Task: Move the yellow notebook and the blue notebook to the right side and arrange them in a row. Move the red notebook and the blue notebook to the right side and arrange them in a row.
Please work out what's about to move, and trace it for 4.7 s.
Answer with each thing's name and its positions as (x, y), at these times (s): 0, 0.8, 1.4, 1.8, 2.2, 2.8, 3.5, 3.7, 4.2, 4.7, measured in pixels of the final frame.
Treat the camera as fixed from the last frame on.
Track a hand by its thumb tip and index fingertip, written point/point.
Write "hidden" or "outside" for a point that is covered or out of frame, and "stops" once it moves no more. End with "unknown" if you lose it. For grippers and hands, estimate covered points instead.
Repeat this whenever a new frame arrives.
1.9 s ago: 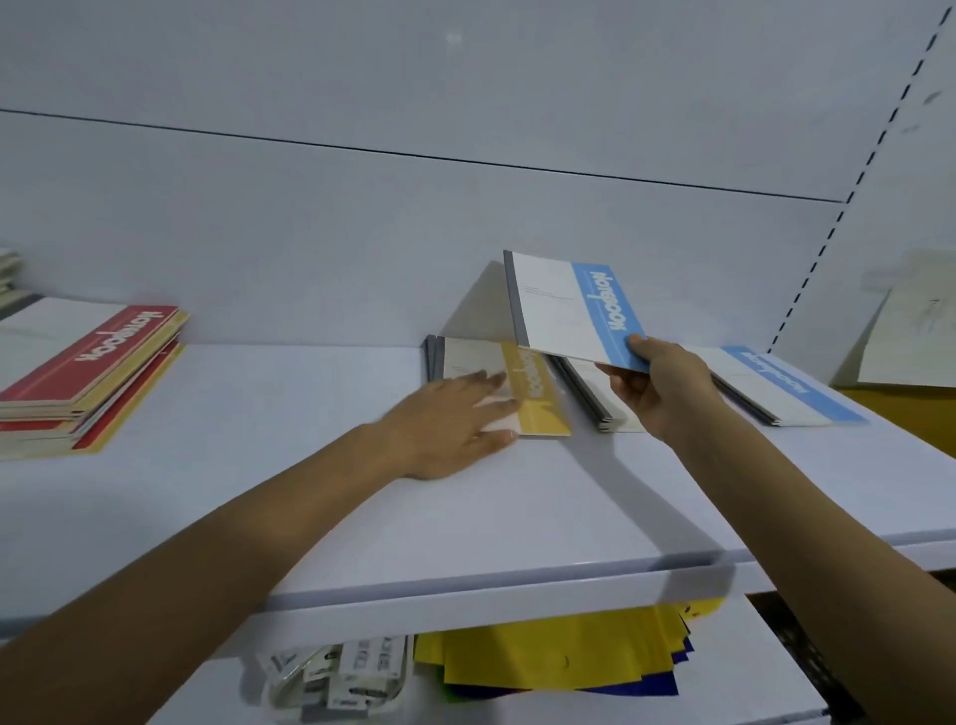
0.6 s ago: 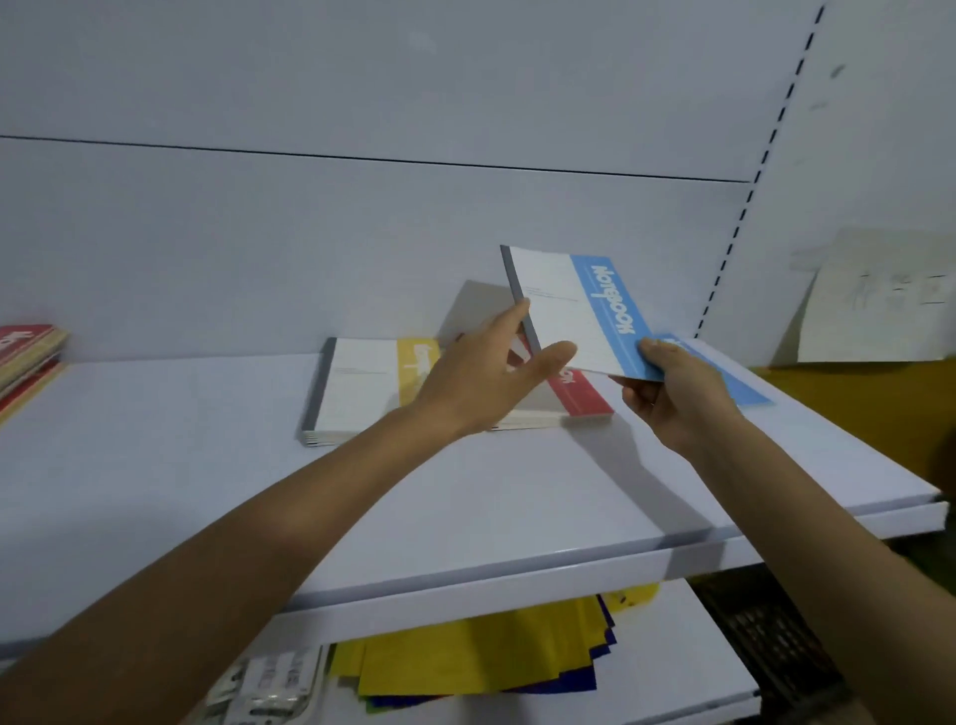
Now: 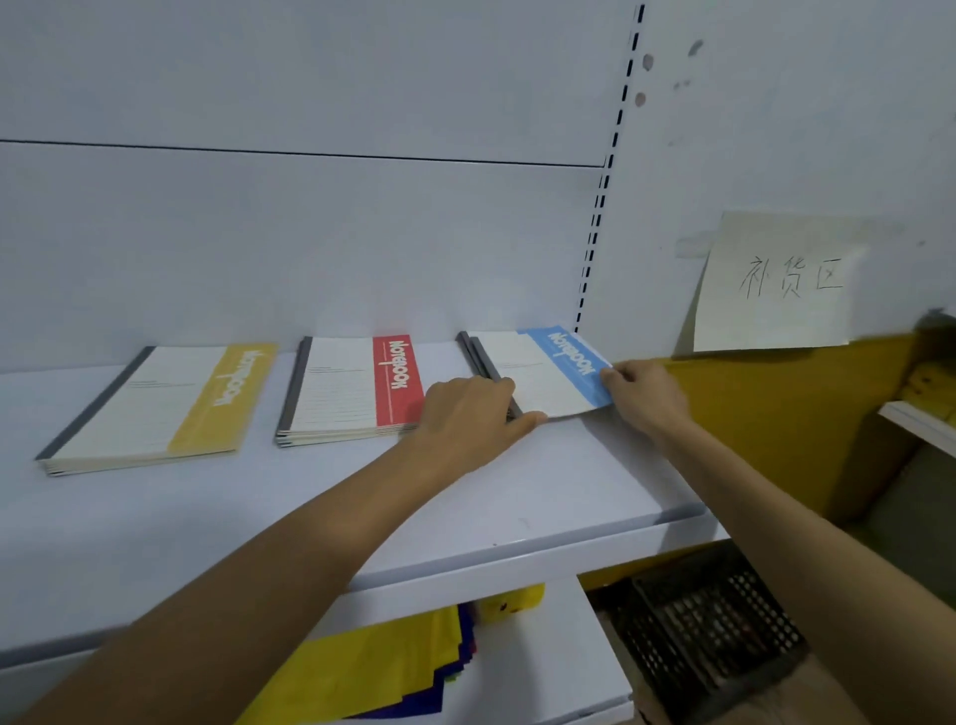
blue-striped notebook: (541, 369) (525, 363) (528, 364) (490, 364) stops
left hand: (540, 408)/(498, 405) (529, 401)/(486, 395) (531, 411)/(506, 367) (378, 449)/(370, 386) outside outside outside outside outside outside
right hand: (606, 366)/(604, 383) (552, 381)/(570, 373) (554, 383)/(589, 342) (462, 367)/(486, 342) outside outside outside outside outside outside

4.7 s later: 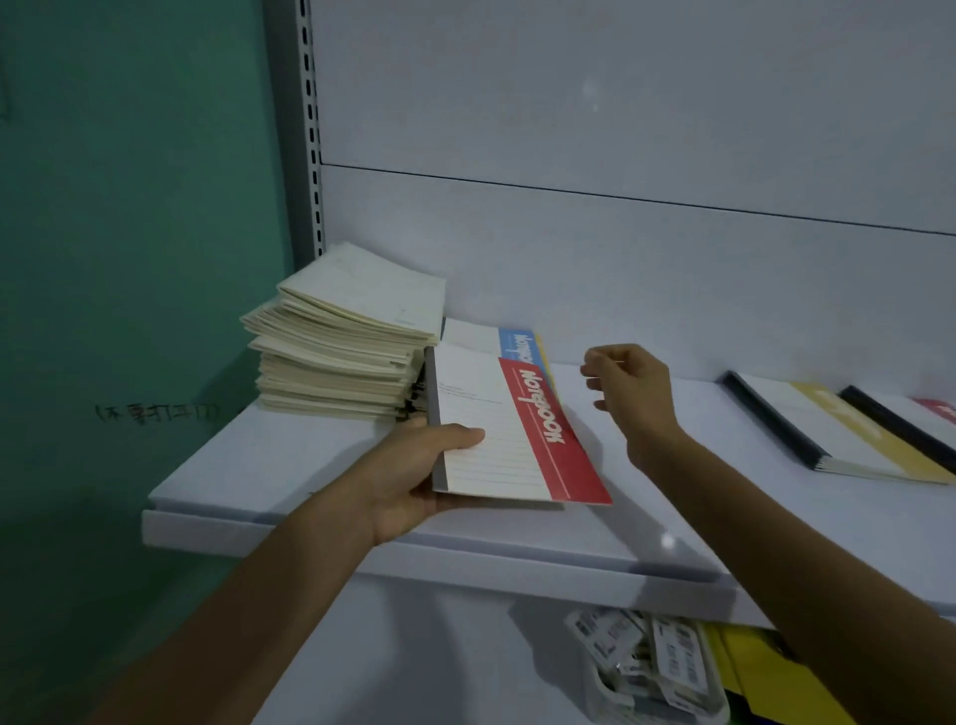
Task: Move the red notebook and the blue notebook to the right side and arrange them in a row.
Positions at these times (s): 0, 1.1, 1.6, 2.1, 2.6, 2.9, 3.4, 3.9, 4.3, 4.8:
red-striped notebook: (508, 425) (448, 345) (557, 354) (757, 397) (941, 455) outside (883, 429) (858, 429) (848, 429) (846, 429)
blue-striped notebook: (493, 341) (540, 367) (639, 332) outside outside outside outside outside outside outside
left hand: (487, 439)/(497, 417) (430, 353)/(440, 330) (515, 346)/(526, 328) (793, 405)/(795, 392) outside outside outside/(933, 399) outside outside outside
right hand: (589, 349)/(587, 357) (544, 375)/(562, 381) (679, 374)/(682, 363) outside outside outside outside outside outside outside

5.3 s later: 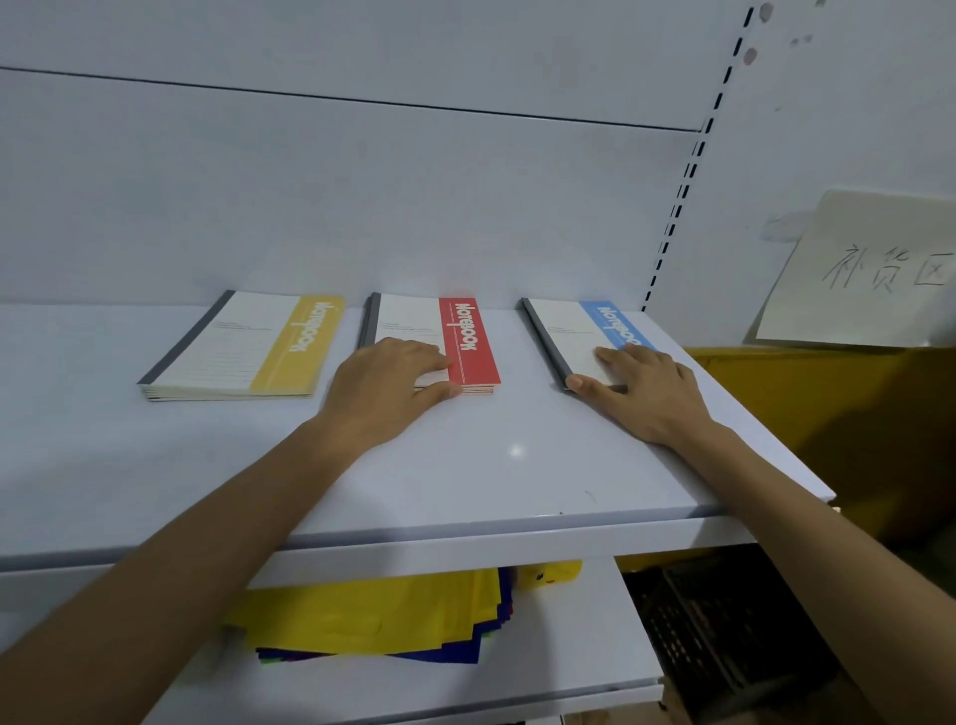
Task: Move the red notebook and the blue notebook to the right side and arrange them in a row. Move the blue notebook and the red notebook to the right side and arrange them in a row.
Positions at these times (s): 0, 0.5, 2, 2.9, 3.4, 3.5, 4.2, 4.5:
red-striped notebook: (429, 339) (417, 337) (483, 320) stops
blue-striped notebook: (590, 341) (592, 338) (570, 332) stops
left hand: (458, 381)/(448, 353) (456, 381)/(440, 353) outside outside outside outside outside outside
right hand: (578, 375)/(599, 351) (577, 372)/(601, 351) outside outside outside outside outside outside

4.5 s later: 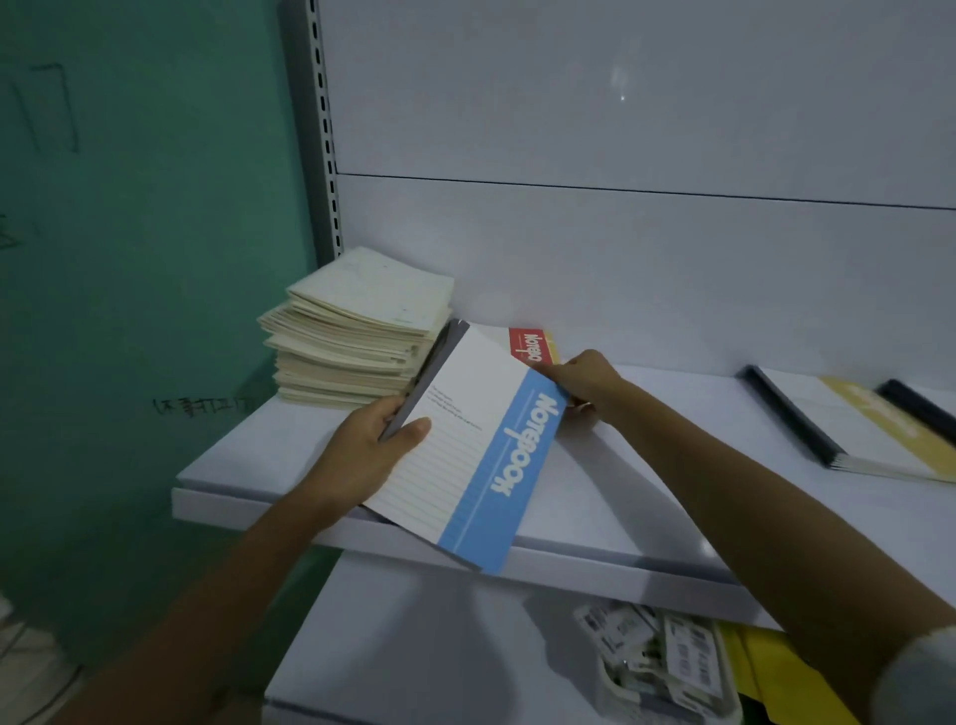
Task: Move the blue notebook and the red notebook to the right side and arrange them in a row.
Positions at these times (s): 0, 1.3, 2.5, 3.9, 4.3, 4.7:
blue-striped notebook: (471, 445) (457, 408) outside (949, 388) outside outside
red-striped notebook: (515, 345) (613, 371) outside outside outside outside
left hand: (425, 417)/(434, 412) (407, 394)/(411, 395) outside outside outside outside
right hand: (528, 362)/(555, 384) (699, 359)/(706, 370) outside outside outside outside

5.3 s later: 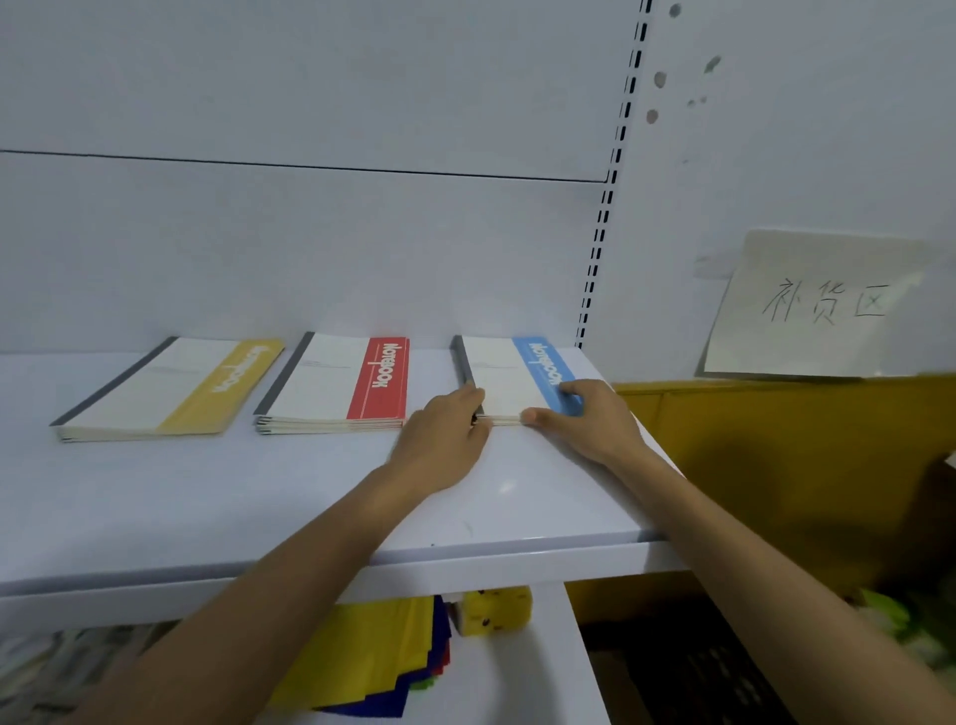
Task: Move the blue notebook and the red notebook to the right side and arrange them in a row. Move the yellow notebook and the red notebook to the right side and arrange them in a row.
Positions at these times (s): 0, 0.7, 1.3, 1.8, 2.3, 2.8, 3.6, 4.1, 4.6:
left hand: (487, 414)/(486, 403) (483, 416)/(483, 381) (314, 478)/(330, 414) outside outside outside outside outside outside
right hand: (524, 408)/(562, 382) (530, 403)/(558, 377) (339, 423)/(354, 404) outside outside outside outside outside outside

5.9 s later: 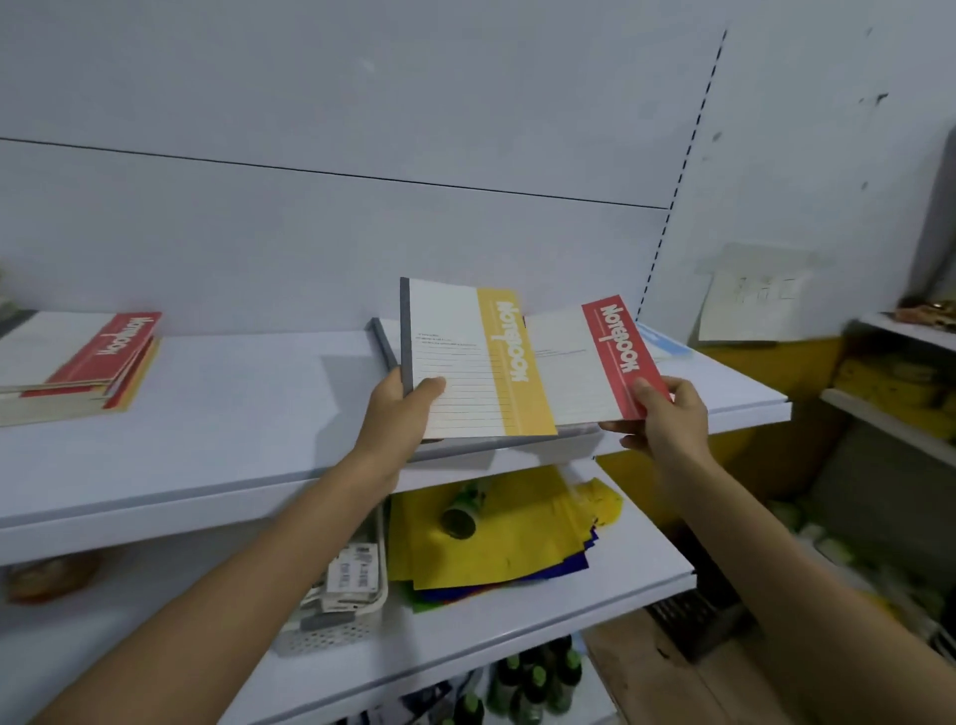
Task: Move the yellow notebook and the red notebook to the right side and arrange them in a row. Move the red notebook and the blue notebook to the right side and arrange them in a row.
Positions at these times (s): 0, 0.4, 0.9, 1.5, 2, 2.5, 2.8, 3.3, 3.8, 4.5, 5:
yellow-striped notebook: (475, 360) (432, 327) (430, 350) stops
red-striped notebook: (590, 363) (571, 331) (538, 342) (518, 352) (517, 351) (514, 339) stops
red-striped notebook: (72, 348) (72, 348) (72, 348) (72, 348) (72, 348) (72, 348) (72, 348) (72, 348) (53, 353) (84, 371) (69, 296)
left hand: (438, 375)/(443, 355) (408, 335)/(416, 324) (407, 347)/(406, 314) (483, 358)/(467, 343) (482, 362)/(460, 349) (481, 362)/(453, 346) (460, 374)/(429, 362) (295, 382)/(271, 355) outside outside outside
right hand: (642, 374)/(643, 378) (613, 335)/(613, 337) (566, 324)/(572, 331) (519, 345)/(516, 343) (515, 360)/(512, 333) (520, 347)/(515, 338) (502, 355)/(494, 356) (335, 384)/(329, 372) outside (13, 414)/(11, 379) (33, 313)/(26, 290)

